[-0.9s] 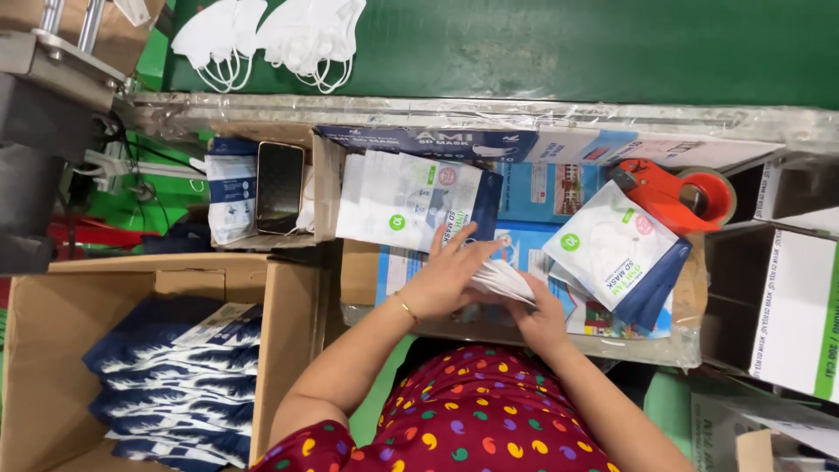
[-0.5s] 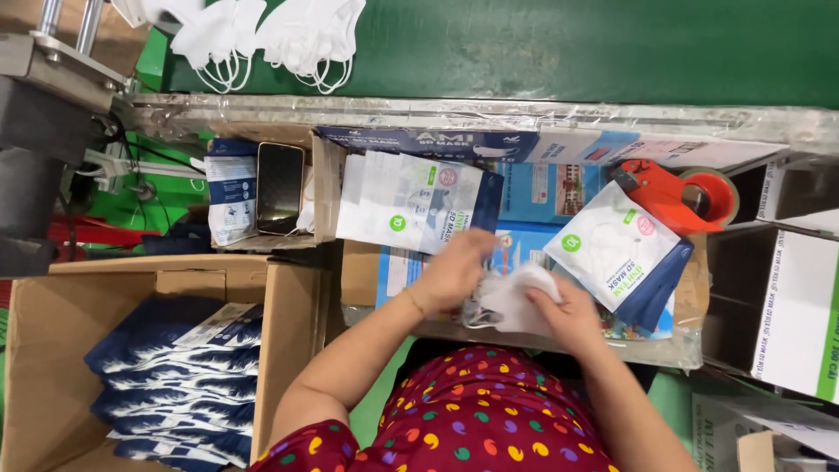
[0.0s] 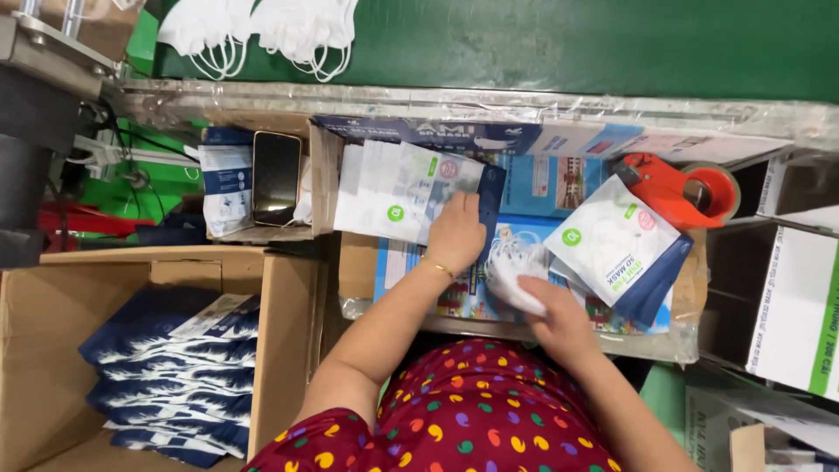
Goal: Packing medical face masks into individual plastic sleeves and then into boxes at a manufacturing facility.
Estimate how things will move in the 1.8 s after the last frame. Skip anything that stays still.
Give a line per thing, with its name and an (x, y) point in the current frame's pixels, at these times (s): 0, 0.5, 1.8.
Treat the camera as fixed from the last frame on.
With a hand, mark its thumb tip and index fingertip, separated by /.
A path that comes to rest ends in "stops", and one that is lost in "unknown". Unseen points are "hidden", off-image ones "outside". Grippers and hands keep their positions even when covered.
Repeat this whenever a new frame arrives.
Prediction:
stack of white face masks: (515, 277) (507, 288) (535, 247)
white and navy plastic mask sleeve: (443, 201) (442, 204) (489, 227)
left hand: (478, 226)/(478, 203) (472, 219)/(477, 204) (506, 266)/(495, 264)
right hand: (532, 309)/(527, 281) (525, 319)/(501, 290) (527, 250)/(539, 243)

